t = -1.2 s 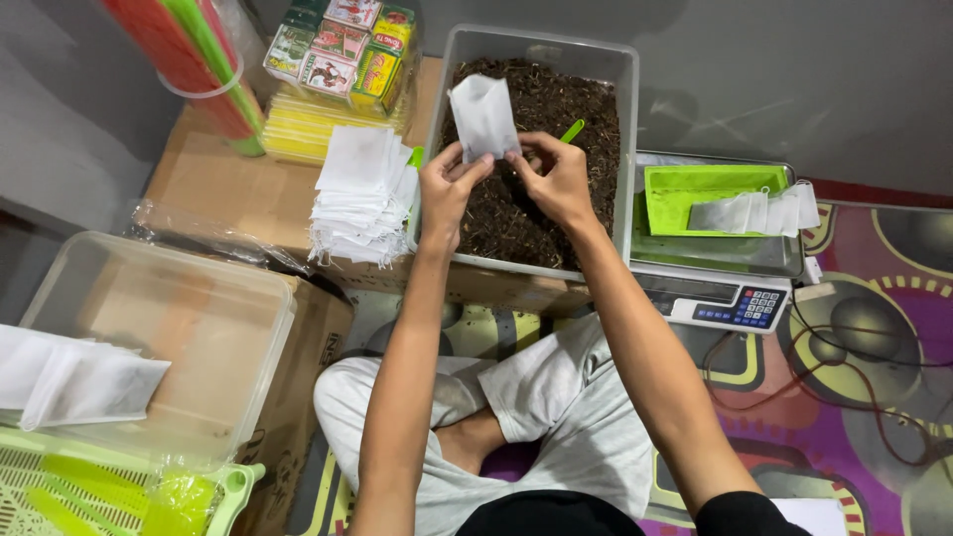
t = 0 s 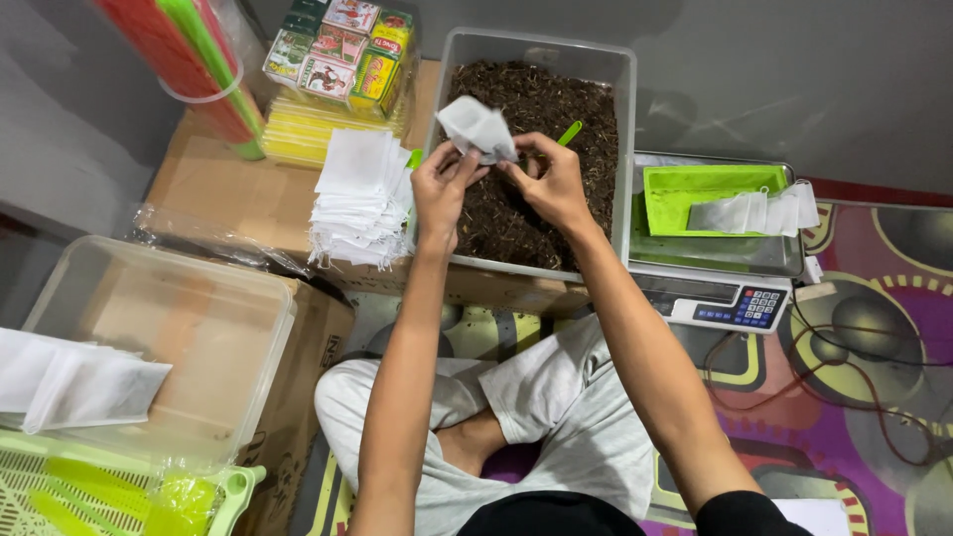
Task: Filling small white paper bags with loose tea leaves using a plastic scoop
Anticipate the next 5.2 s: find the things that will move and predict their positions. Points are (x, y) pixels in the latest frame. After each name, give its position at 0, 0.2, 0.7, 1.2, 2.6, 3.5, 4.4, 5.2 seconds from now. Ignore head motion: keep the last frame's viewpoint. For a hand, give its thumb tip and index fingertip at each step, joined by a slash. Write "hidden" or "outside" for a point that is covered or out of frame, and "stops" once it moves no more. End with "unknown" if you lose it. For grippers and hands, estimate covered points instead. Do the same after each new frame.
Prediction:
small white paper tea bag: (478, 131) (483, 128) (493, 135) (499, 130) (502, 116) (495, 122) (498, 127) (496, 133)
left hand: (478, 152)/(468, 136) (495, 155)/(482, 138) (486, 152)/(479, 139) (484, 155)/(476, 142) (476, 147)/(472, 139) (476, 146)/(472, 135) (506, 171)/(488, 144) (497, 164)/(483, 142)
right hand: (499, 161)/(506, 142) (499, 163)/(503, 153) (507, 153)/(509, 146) (510, 152)/(513, 144) (516, 142)/(516, 139) (524, 137)/(523, 135) (523, 136)/(520, 135) (511, 143)/(517, 138)

